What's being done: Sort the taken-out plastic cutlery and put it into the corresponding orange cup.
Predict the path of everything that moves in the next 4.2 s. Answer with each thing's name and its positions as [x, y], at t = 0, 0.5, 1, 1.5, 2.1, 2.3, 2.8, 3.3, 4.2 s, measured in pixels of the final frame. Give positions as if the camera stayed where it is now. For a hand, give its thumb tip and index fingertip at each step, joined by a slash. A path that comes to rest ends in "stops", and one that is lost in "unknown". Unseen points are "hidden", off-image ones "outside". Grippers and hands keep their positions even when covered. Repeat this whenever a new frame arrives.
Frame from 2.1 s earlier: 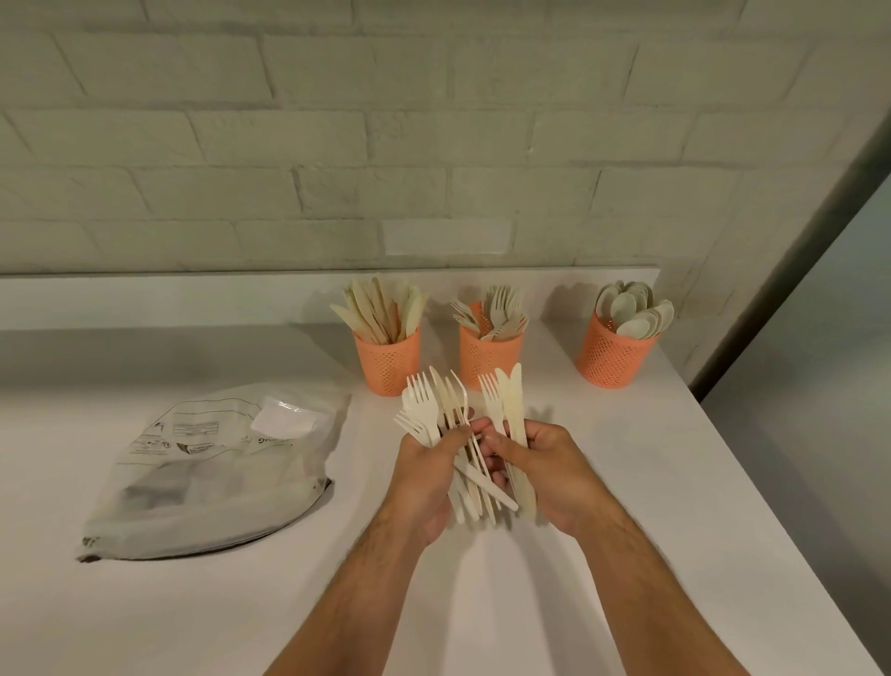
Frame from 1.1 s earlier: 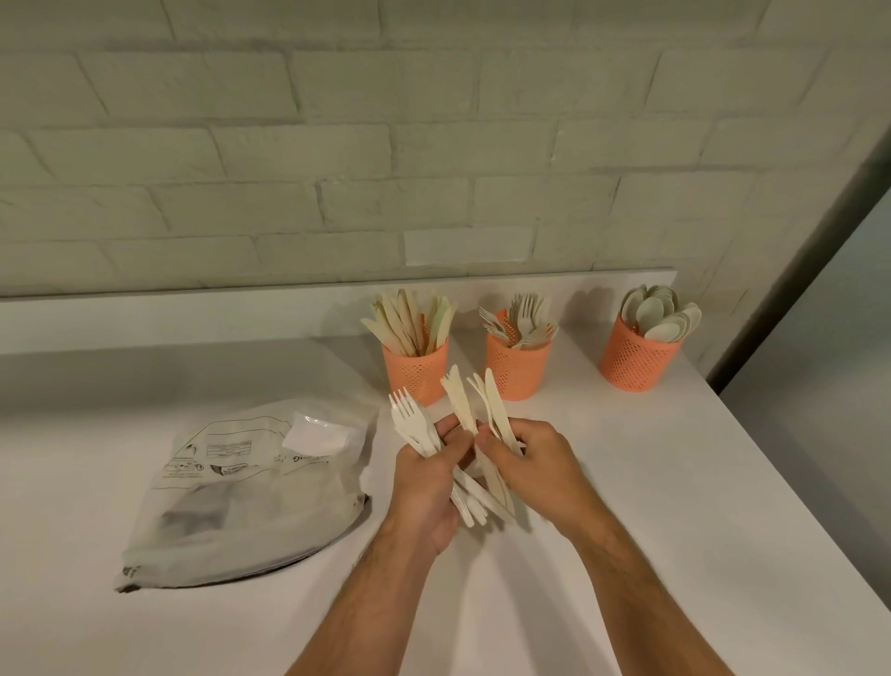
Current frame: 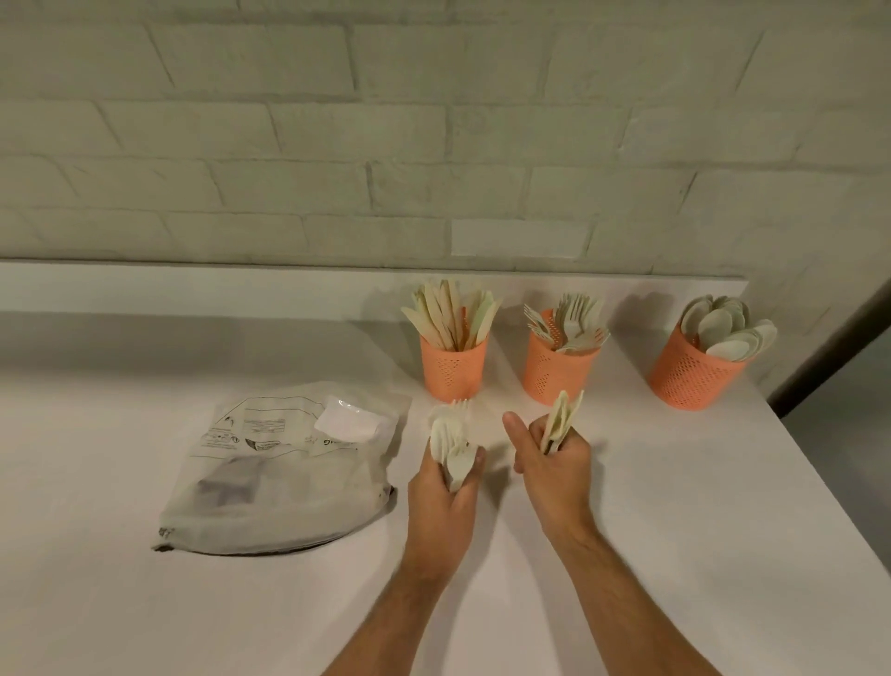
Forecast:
bunch of plastic knives: [558, 425] [496, 235] [437, 307] hidden hidden hidden hidden hidden hidden
bunch of plastic forks: [458, 453] [447, 452] [442, 447] [453, 448] [463, 447] [473, 451] [597, 311] [562, 328] hidden
white plastic spoons: [440, 447] [428, 444] [423, 440] [430, 444] [443, 439] [448, 442] [446, 447] [447, 443] [754, 281]
left hand: [481, 447]/[469, 437] [455, 457]/[459, 471] [454, 455]/[456, 469] [466, 457]/[466, 441] [475, 459]/[461, 466] [487, 464]/[460, 477] [469, 458]/[452, 489] [466, 458]/[452, 485] [521, 489]/[529, 477]
right hand: [510, 414]/[534, 455] [451, 226]/[461, 260] [458, 296]/[446, 295] [450, 435]/[442, 391] [459, 423]/[463, 412] [482, 430]/[474, 409] [625, 272]/[620, 263] [573, 315]/[567, 308] [802, 244]/[796, 206]

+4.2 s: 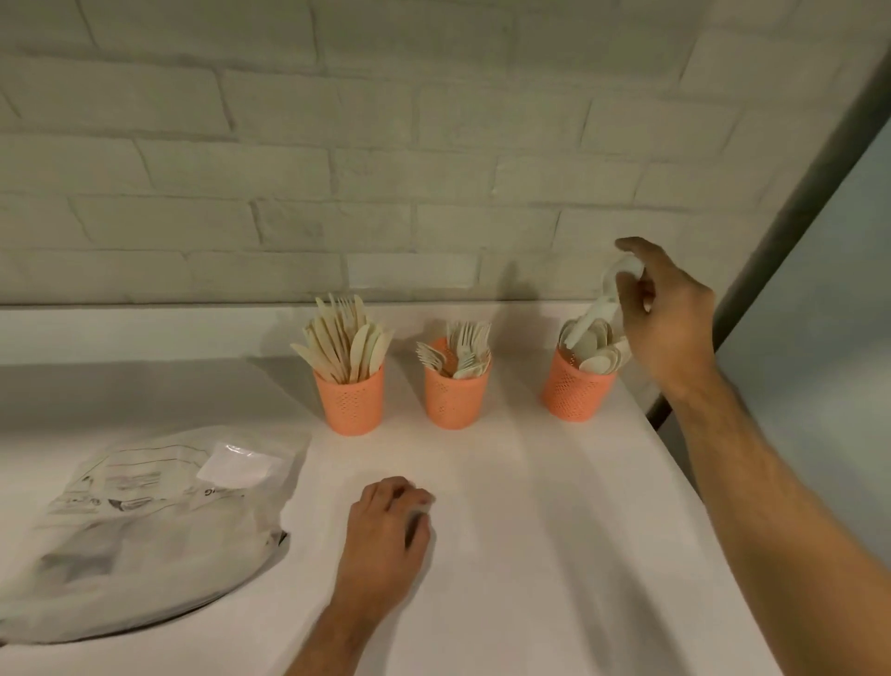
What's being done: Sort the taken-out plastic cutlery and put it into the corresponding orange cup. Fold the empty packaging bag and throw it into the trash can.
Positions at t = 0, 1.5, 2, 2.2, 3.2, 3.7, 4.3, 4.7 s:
translucent zip packaging bag: [146, 537] [17, 595] [308, 639] [392, 648] [515, 624] [495, 616] [488, 622] [482, 627]
left hand: [420, 517]/[430, 504] [192, 543]/[185, 505] [217, 494]/[252, 492] [290, 481]/[331, 483] [399, 595]/[371, 619] outside outside [455, 661]/[432, 577]
right hand: [631, 274]/[623, 242] [232, 489]/[225, 476] [429, 424]/[398, 416] [463, 438]/[438, 449] [640, 563]/[628, 568] outside/[623, 599] outside/[625, 598] [520, 660]/[520, 573]

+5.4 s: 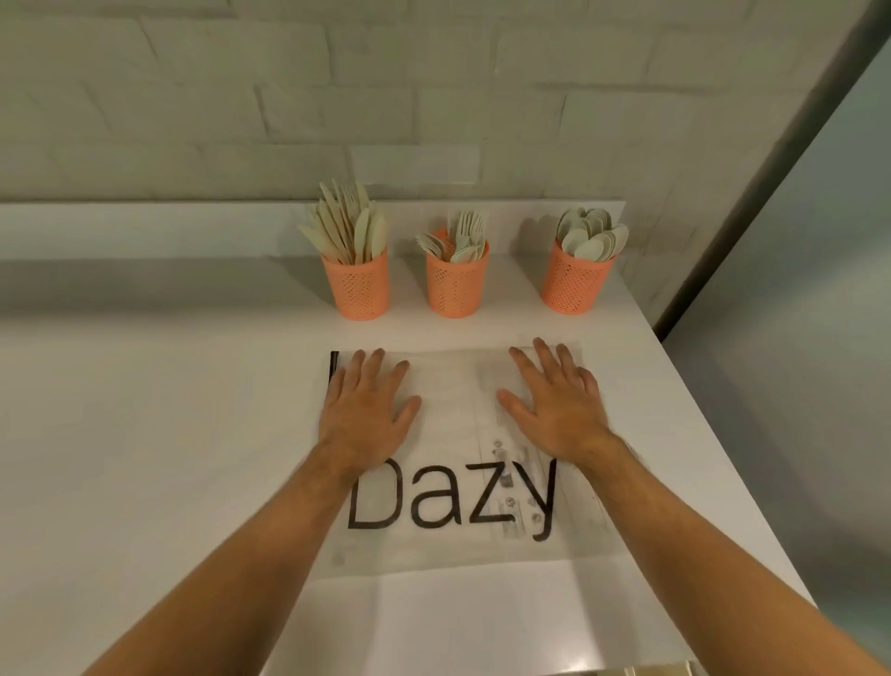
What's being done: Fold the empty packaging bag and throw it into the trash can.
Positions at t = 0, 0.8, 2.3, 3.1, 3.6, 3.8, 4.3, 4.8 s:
translucent zip packaging bag: [462, 457] [462, 457] [443, 441] [386, 435] [371, 439] [359, 454] [359, 465] [365, 459]
left hand: [415, 396]/[402, 357] [420, 391]/[401, 356] [427, 473]/[400, 412] [331, 384]/[378, 403] [316, 408]/[312, 421] [331, 421]/[306, 391] [334, 428]/[334, 390] [329, 442]/[339, 406]
right hand: [506, 389]/[519, 348] [496, 384]/[512, 342] [498, 488]/[530, 457] [465, 494]/[416, 440] [451, 521]/[434, 485] [409, 583]/[408, 515] [453, 395]/[422, 380] [428, 363]/[433, 369]

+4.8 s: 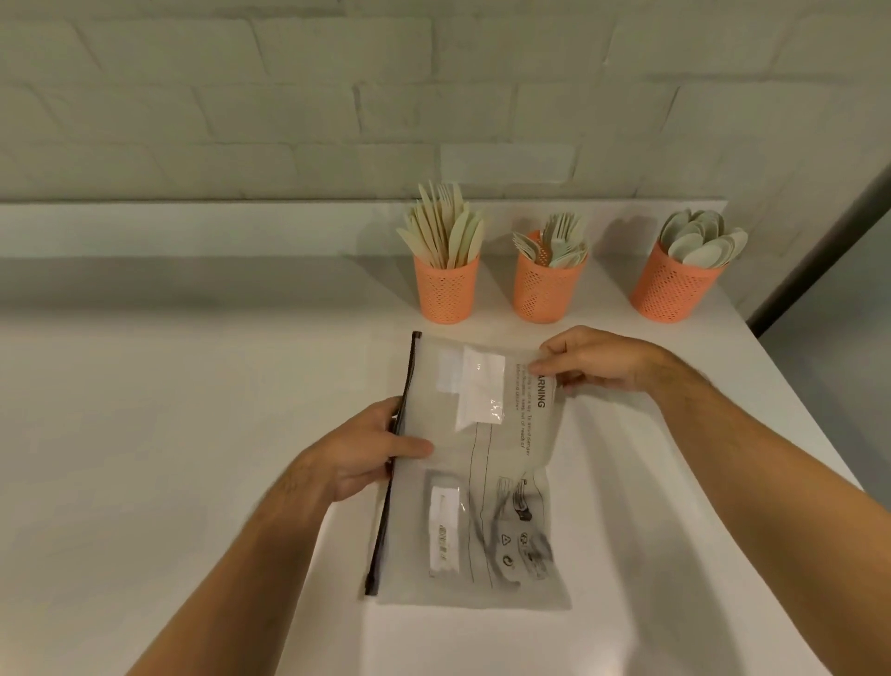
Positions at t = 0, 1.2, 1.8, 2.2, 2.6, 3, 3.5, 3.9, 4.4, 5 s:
translucent zip packaging bag: [471, 471] [489, 452] [496, 464] [504, 464] [506, 474] [489, 448] [495, 443] [503, 440] [512, 418] [541, 463]
left hand: [434, 452]/[438, 414] [417, 413]/[435, 395] [423, 454]/[451, 408] [436, 439]/[451, 402] [434, 462]/[454, 382] [416, 439]/[423, 370] [450, 475]/[436, 356] [439, 429]/[395, 345] [448, 450]/[456, 415] [446, 421]/[474, 423]
right hand: [530, 373]/[536, 380] [540, 438]/[522, 390] [551, 430]/[546, 405] [557, 418]/[539, 388] [546, 381]/[540, 389] [549, 454]/[548, 412] [565, 444]/[565, 378] [561, 417]/[539, 405] [577, 430]/[553, 405] [602, 425]/[595, 423]

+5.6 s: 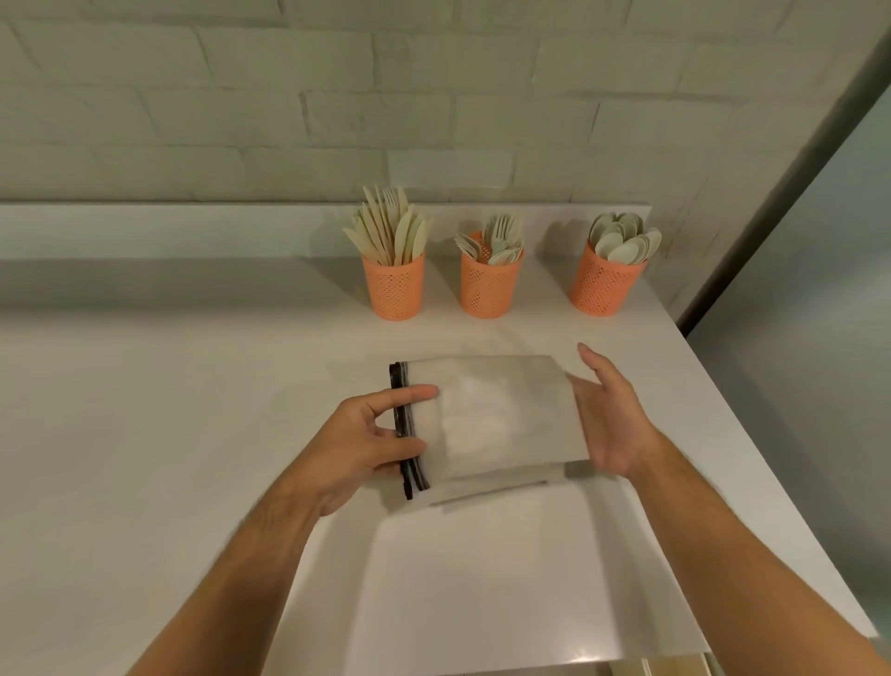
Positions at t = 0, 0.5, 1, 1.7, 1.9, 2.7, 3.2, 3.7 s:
translucent zip packaging bag: [490, 422] [493, 437] [562, 457] [645, 544] [625, 576] outside outside outside
left hand: [425, 449]/[439, 392] [422, 456]/[432, 365] [527, 430]/[541, 431] [582, 534]/[644, 494] [545, 564]/[621, 501] [847, 661]/outside [878, 641]/[840, 619] [873, 636]/[836, 614]
right hand: [565, 352]/[518, 371] [544, 441]/[521, 416] [626, 444]/[599, 427] [656, 511]/[619, 470] [694, 591]/[664, 556] outside outside outside

